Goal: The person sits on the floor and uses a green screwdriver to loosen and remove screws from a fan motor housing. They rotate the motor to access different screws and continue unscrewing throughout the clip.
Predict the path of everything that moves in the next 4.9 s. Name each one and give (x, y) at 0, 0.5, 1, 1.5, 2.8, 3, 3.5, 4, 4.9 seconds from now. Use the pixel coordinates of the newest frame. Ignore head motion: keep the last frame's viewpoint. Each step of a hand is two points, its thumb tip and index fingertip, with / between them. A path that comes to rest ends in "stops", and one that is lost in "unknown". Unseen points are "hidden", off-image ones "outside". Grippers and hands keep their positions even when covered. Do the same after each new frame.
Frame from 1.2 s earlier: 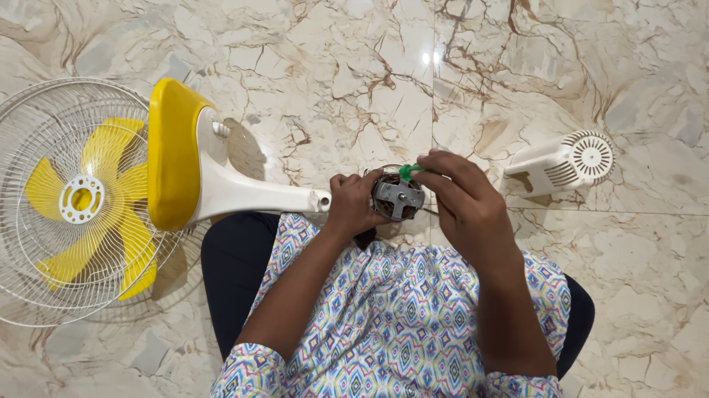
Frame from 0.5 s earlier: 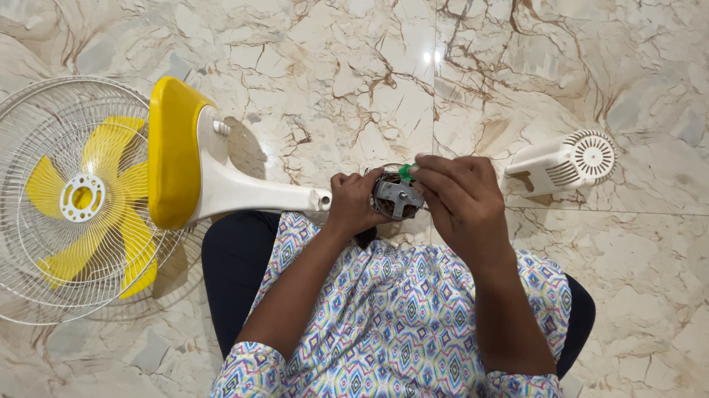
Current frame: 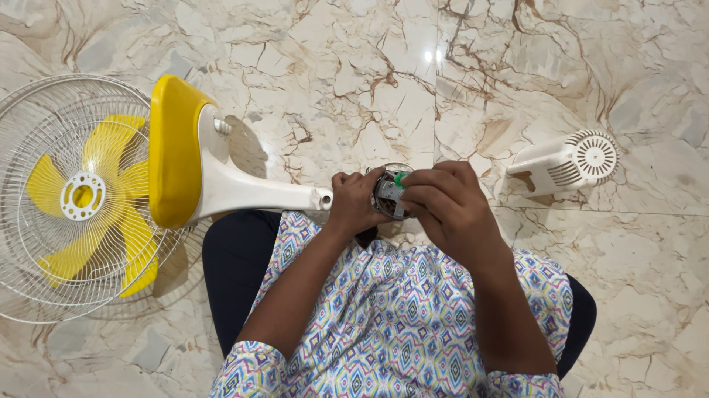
green screwdriver: (404, 177) (409, 177) (418, 170) (412, 171) (414, 177) (418, 173) (417, 175) (419, 174) (412, 174)
right hand: (406, 202)/(408, 193) (428, 197)/(418, 190) (421, 182)/(411, 175) (423, 181)/(422, 166) (427, 194)/(425, 180) (429, 184)/(430, 168) (424, 192)/(425, 179) (439, 185)/(427, 167) (427, 187)/(421, 168)

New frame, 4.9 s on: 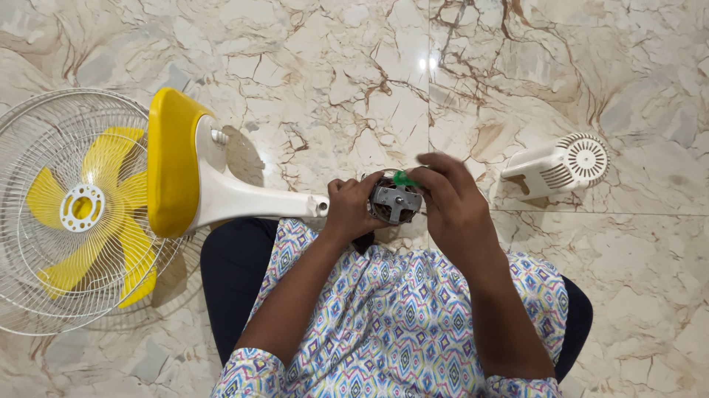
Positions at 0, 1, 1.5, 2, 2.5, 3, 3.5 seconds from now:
right hand: (421, 190)/(414, 172) (416, 190)/(412, 171) (415, 192)/(404, 176) (396, 196)/(409, 190) (418, 190)/(406, 177) (409, 194)/(403, 175) (426, 192)/(417, 180)

